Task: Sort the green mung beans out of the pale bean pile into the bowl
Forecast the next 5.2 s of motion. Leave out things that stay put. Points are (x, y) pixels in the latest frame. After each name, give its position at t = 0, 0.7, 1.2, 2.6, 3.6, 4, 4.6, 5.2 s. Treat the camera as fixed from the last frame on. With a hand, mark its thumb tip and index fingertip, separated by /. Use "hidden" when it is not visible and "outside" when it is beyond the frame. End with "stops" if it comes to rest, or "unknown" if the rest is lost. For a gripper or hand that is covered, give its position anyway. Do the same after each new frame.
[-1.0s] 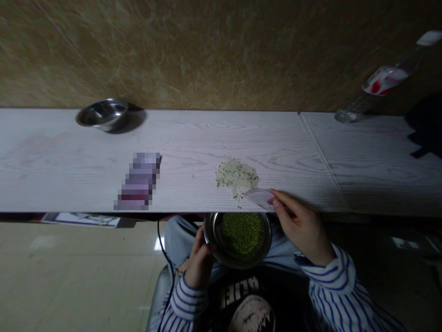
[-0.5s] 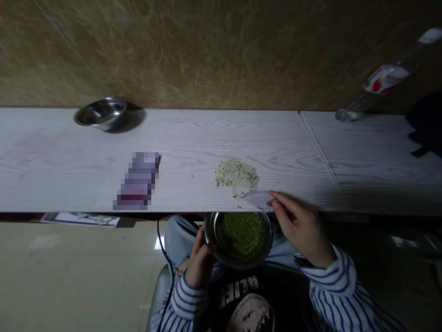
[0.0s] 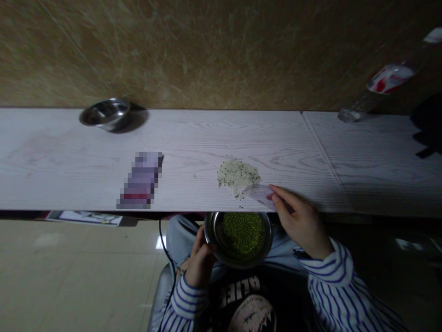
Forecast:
clear plastic protractor: (262, 195) (262, 202) (254, 205) (259, 201) (260, 196) (254, 199) stops
right hand: (274, 198)/(265, 187) (277, 205)/(267, 195) (270, 207)/(260, 197) (274, 205)/(266, 195) (273, 201)/(266, 191) (269, 201)/(261, 191) (267, 199)/(258, 189) (268, 198)/(258, 189)

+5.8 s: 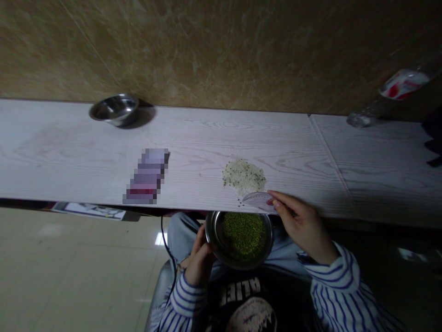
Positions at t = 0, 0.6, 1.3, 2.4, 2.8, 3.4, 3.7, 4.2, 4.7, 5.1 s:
steel bowl of green mung beans: (240, 236) (238, 236) (236, 235) (234, 233) (230, 232) (226, 233) (224, 233) (225, 232) (228, 232) (230, 232)
clear plastic protractor: (260, 201) (254, 201) (257, 201) (259, 186) (242, 175) (236, 150) (231, 152) (226, 172) (236, 182) (237, 178)
left hand: (215, 243)/(213, 222) (214, 243)/(211, 222) (211, 242)/(209, 220) (210, 239)/(209, 218) (205, 240)/(204, 218) (201, 240)/(200, 219) (199, 240)/(197, 217) (201, 239)/(199, 219) (204, 239)/(202, 218) (206, 240)/(204, 219)
right hand: (275, 202)/(265, 193) (271, 203)/(260, 194) (272, 202)/(262, 193) (272, 189)/(262, 181) (254, 179)/(245, 172) (247, 150)/(241, 148) (240, 149)/(235, 150) (237, 163)/(232, 168) (245, 177)/(237, 179) (253, 181)/(245, 178)

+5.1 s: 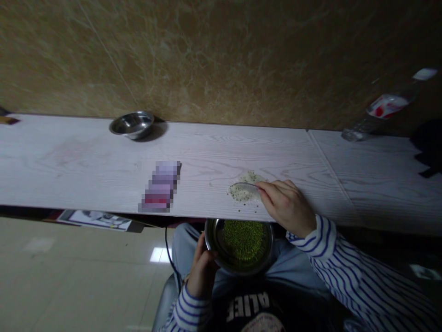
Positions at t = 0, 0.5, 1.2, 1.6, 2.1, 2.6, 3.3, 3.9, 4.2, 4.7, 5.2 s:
clear plastic protractor: (246, 187) (247, 200) (269, 214) (270, 214) (253, 213) (247, 221) (256, 197) (251, 198) (257, 199) (256, 212) (258, 209)
right hand: (260, 190)/(253, 187) (262, 202)/(255, 200) (285, 219)/(278, 214) (286, 221)/(278, 215) (269, 218)/(260, 214) (267, 222)/(257, 219) (271, 201)/(262, 196) (265, 202)/(256, 197) (271, 205)/(264, 199) (272, 217)/(264, 211) (273, 213)/(266, 207)

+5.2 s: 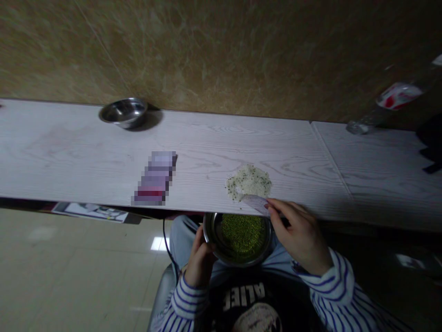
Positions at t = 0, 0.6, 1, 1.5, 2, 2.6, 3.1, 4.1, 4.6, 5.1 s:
clear plastic protractor: (257, 203) (254, 207) (252, 208) (250, 209) (254, 203) (248, 197) (252, 201) (247, 205) stops
right hand: (272, 208)/(266, 202) (271, 212)/(262, 206) (269, 213)/(259, 209) (267, 214)/(256, 209) (269, 208)/(261, 202) (263, 202)/(253, 196) (268, 206)/(259, 201) (262, 208)/(253, 202) (267, 211)/(257, 206) (262, 207)/(252, 203)

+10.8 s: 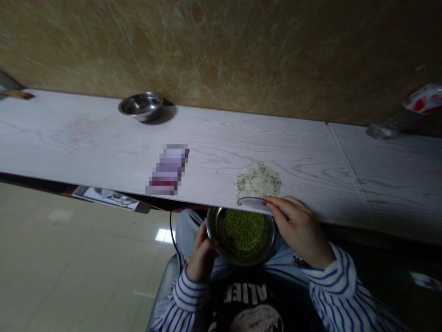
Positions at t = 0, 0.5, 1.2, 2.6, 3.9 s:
clear plastic protractor: (253, 203) (249, 209) (247, 208) (252, 198) (277, 190)
right hand: (271, 204)/(260, 200) (268, 211)/(258, 206) (265, 212)/(254, 206) (265, 206)/(255, 197) (292, 195)/(283, 188)

